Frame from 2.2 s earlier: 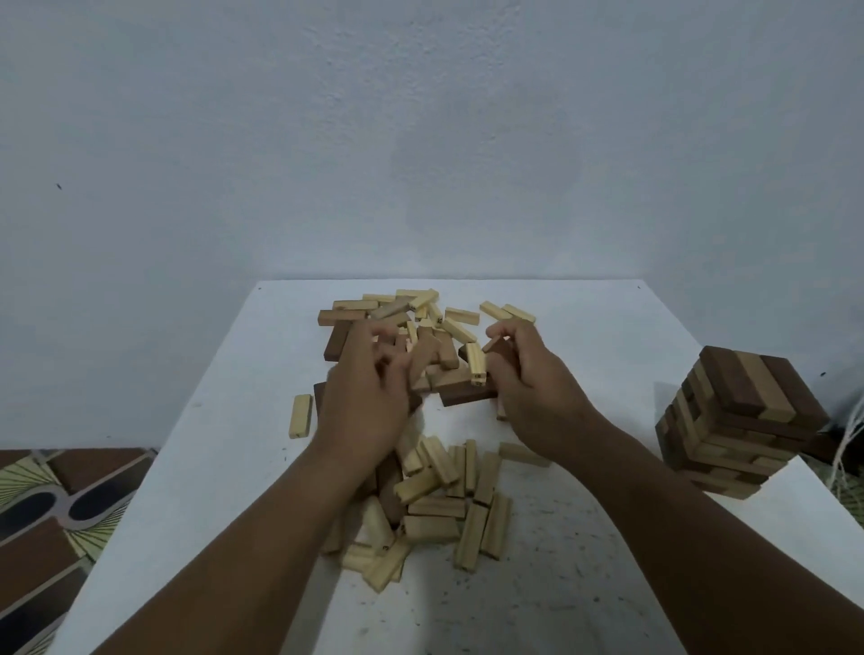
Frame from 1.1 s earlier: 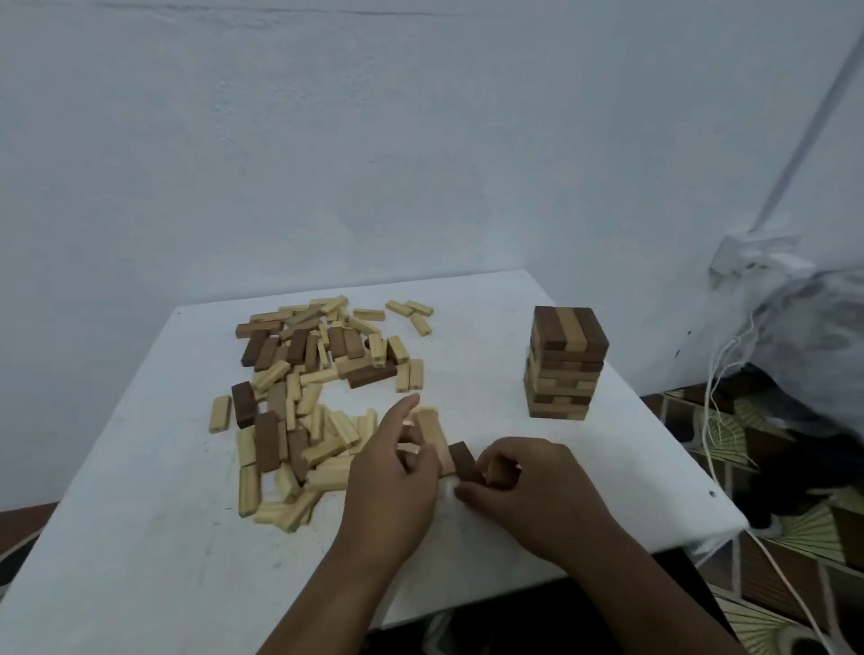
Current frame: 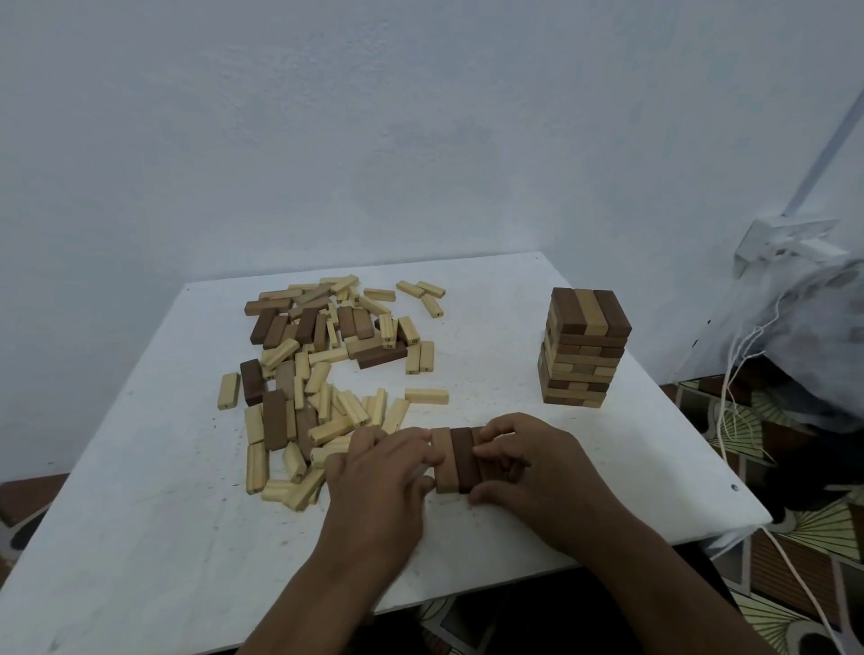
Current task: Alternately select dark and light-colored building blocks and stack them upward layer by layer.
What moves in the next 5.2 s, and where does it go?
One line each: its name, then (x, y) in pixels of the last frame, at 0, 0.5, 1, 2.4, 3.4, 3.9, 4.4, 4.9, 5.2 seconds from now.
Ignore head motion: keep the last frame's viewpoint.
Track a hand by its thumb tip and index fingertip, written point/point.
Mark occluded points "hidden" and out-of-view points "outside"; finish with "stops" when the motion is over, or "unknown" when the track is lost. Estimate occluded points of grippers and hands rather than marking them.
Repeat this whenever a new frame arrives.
tan wooden block: (444, 461) (443, 461) (442, 468) (450, 487) (478, 424) (592, 308) (599, 306) (595, 313) (595, 314)
dark brown wooden block: (466, 459) (464, 458) (457, 456) (457, 466) (476, 400) (590, 287) (596, 289) stops
medium brown wooden block: (487, 455) (486, 454) (477, 445) (462, 447) (475, 380) (586, 271) (592, 275) (590, 282) (590, 282)
left hand: (423, 489)/(441, 464) (421, 484)/(438, 462) (432, 493)/(436, 470) (437, 493)/(439, 480) (447, 442)/(414, 381) (555, 321)/(522, 270) (570, 314)/(545, 269) (571, 320)/(545, 273) (569, 326)/(548, 262)
right hand: (465, 486)/(465, 442) (467, 486)/(463, 441) (437, 511)/(447, 443) (455, 504)/(468, 450) (509, 444)/(527, 372) (622, 331)/(645, 263) (620, 324)/(640, 266) (617, 330)/(642, 268) (616, 335)/(641, 272)

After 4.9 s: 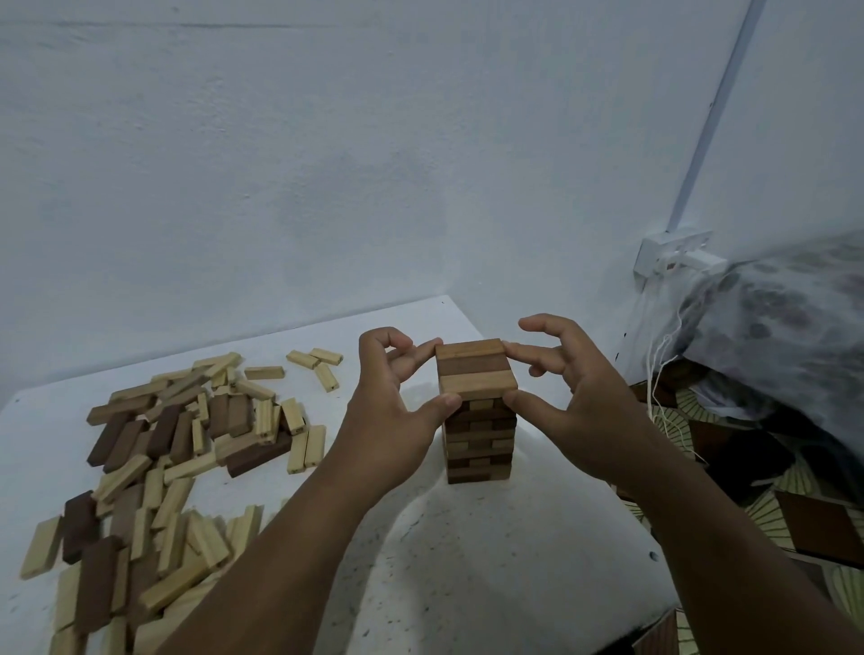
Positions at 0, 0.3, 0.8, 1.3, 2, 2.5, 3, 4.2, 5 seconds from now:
medium brown wooden block: (97, 583) (97, 583) (97, 583) (97, 583) (29, 578) (24, 551) hidden hidden (342, 566)
dark brown wooden block: (80, 527) (80, 527) (80, 527) (80, 527) (80, 527) (80, 527) (79, 511) (358, 593) (360, 588)
medium brown wooden block: (138, 591) (138, 591) (138, 591) (138, 591) (142, 592) (170, 544) (199, 492) (411, 573) (384, 586)
left hand: (454, 396)/(416, 348) (452, 403)/(418, 336) (366, 443)/(332, 377) (19, 624)/outside (41, 602)/outside (36, 576)/(18, 537) (89, 525)/(56, 527) (351, 572)/(353, 570) (320, 588)/(335, 585)
right hand: (504, 400)/(520, 328) (505, 405)/(520, 331) (404, 422)/(412, 340) (144, 584)/(123, 528) (100, 605)/(141, 549) (145, 560)/(127, 543) (200, 499)/(175, 481) (391, 558)/(407, 514) (348, 648)/(353, 562)

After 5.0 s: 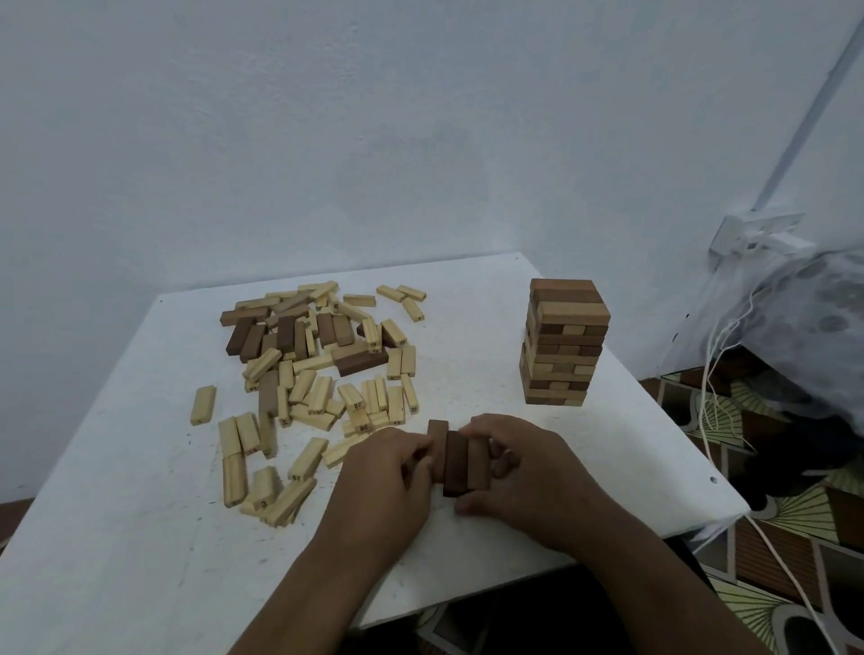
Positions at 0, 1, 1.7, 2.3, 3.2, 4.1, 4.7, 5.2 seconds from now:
medium brown wooden block: (437, 450) (432, 459) (547, 274) (548, 285) stops
dark brown wooden block: (456, 463) (455, 457) (572, 274) (570, 284) stops
medium brown wooden block: (478, 463) (476, 456) (598, 274) (591, 285) (595, 285) stops
dark brown wooden block: (360, 362) (360, 362) (360, 362) (360, 362) (360, 362) (360, 362) (373, 374) (369, 326)
left hand: (425, 458)/(437, 457) (453, 497)/(426, 442) (580, 300)/(542, 238) (583, 303)/(550, 240) (588, 300)/(555, 234) (318, 334)/(314, 298) (359, 348)/(344, 349) (322, 360)/(328, 343)
right hand: (451, 500)/(454, 441) (456, 498)/(454, 425) (579, 311)/(586, 228) (576, 313)/(578, 237) (579, 315)/(581, 234) (374, 329)/(364, 320) (371, 375)/(371, 365) (383, 347)/(364, 327)

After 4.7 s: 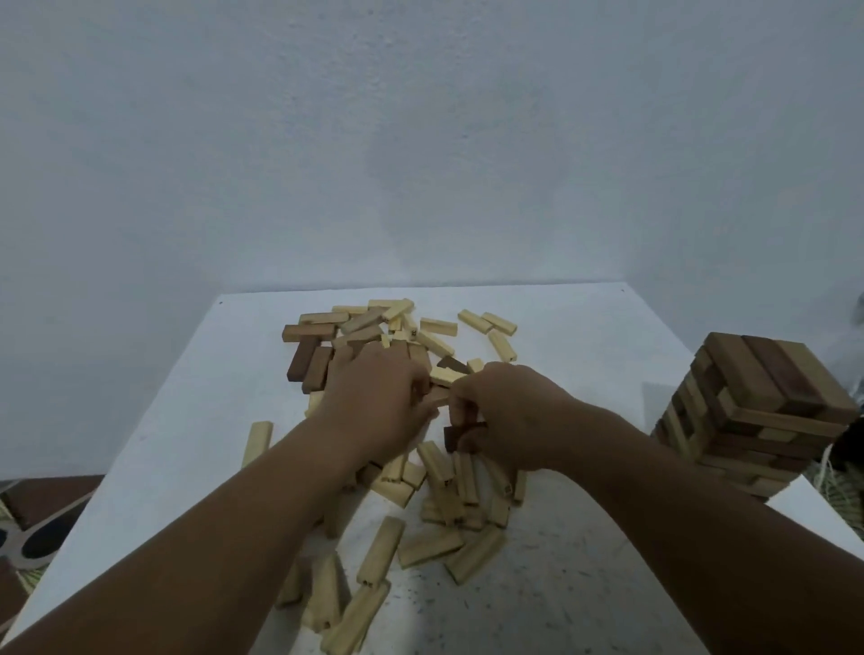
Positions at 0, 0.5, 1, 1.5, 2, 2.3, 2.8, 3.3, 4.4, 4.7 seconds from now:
tan wooden block: hidden (415, 371) (384, 380) (559, 593) (544, 634) (543, 619) (544, 630) (536, 622) (534, 622) (537, 645)
dark brown wooden block: (462, 436) (453, 366) (474, 341) (625, 578) (609, 626) (605, 627) (576, 634) (570, 625) (565, 620) (556, 621)
dark brown wooden block: (455, 366) (467, 376) (516, 352) (685, 624) (648, 599) (632, 613) (612, 632) (604, 628) (599, 618) (583, 605)
left hand: (444, 398)/(424, 394) (402, 412)/(413, 394) (397, 392)/(395, 367) (582, 598)/(552, 547) (561, 633)/outside (528, 637)/(543, 610) outside/(542, 633) (500, 641)/(531, 615) (519, 646)/(533, 614) outside/(534, 642)
right hand: (458, 437)/(461, 426) (470, 396)/(447, 367) (478, 363)/(482, 331) (613, 616)/(641, 607) (642, 592)/(635, 582) (627, 590)/(628, 576) outside/(571, 593) outside/(561, 589) outside/(563, 595) outside/(556, 593)

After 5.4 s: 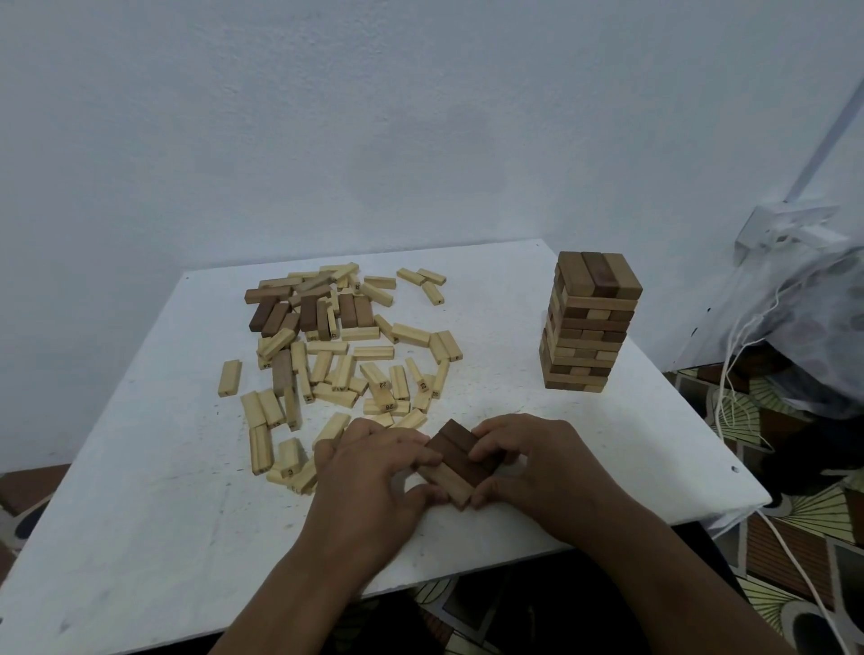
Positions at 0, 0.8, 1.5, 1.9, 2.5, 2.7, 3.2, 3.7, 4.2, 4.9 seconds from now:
tan wooden block: (447, 482) (448, 482) (461, 488) (461, 486) (481, 395) (525, 315) (624, 244) (610, 268) stops
dark brown wooden block: (459, 461) (459, 461) (465, 465) (461, 463) (480, 372) (523, 291) (619, 225) (607, 251) stops
dark brown wooden block: (471, 444) (471, 443) (461, 443) (461, 442) (477, 353) (520, 273) (614, 213) (602, 239) stops
left hand: (444, 493)/(442, 458) (442, 496)/(446, 467) (442, 492)/(446, 484) (433, 490)/(436, 451) (438, 411)/(408, 367) (479, 328)/(431, 284) (576, 249)/(543, 218) (567, 269)/(541, 239) (566, 269)/(539, 241) (569, 271)/(546, 232)
right hand: (464, 495)/(462, 453) (453, 519)/(462, 464) (476, 510)/(483, 465) (477, 511)/(477, 447) (509, 412)/(539, 356) (556, 341)/(597, 290) (650, 258)/(686, 218) (634, 282)/(667, 243) stops

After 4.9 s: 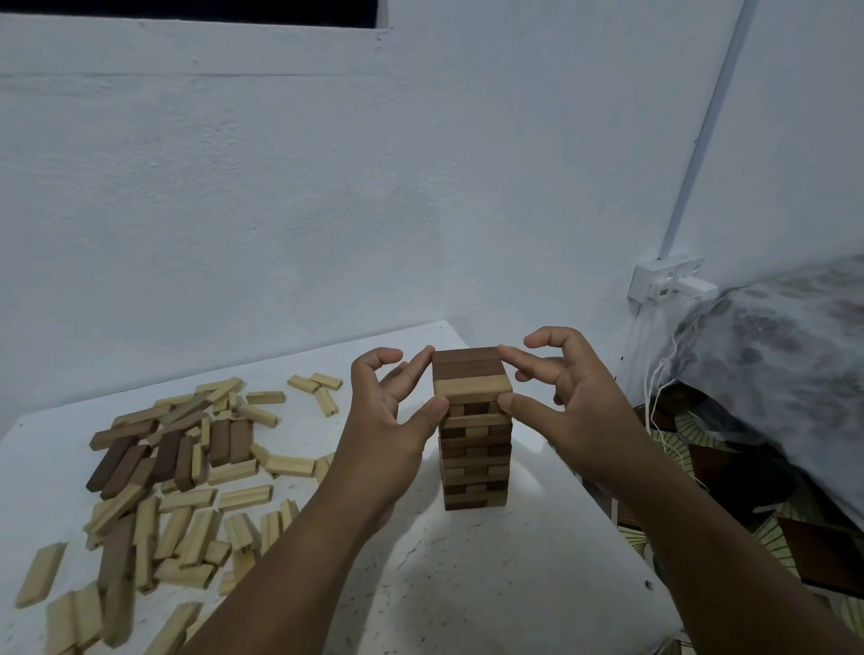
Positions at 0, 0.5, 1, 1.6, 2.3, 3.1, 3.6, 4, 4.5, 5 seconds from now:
medium brown wooden block: (166, 456) (166, 456) (164, 456) (162, 456) (152, 472) (192, 509) (302, 636) (317, 647) (315, 650) outside
medium brown wooden block: (220, 442) (220, 442) (218, 442) (216, 443) (228, 458) (249, 484) (352, 642) (370, 635) outside outside
medium brown wooden block: (240, 440) (240, 440) (237, 438) (232, 436) (252, 450) (285, 474) (405, 617) (406, 598) (364, 644) outside
left hand: (437, 390)/(406, 352) (428, 393)/(391, 344) (209, 437)/(199, 409) (178, 473)/(175, 431) (137, 427)/(146, 412) (174, 524)/(168, 508) (309, 635)/outside outside outside outside
right hand: (500, 400)/(525, 351) (503, 394)/(526, 340) (270, 424)/(276, 380) (228, 445)/(236, 431) (230, 402)/(239, 406) (239, 484)/(273, 474) (344, 634)/(385, 593) (391, 609)/(391, 567) outside/(348, 617) outside/(322, 628)

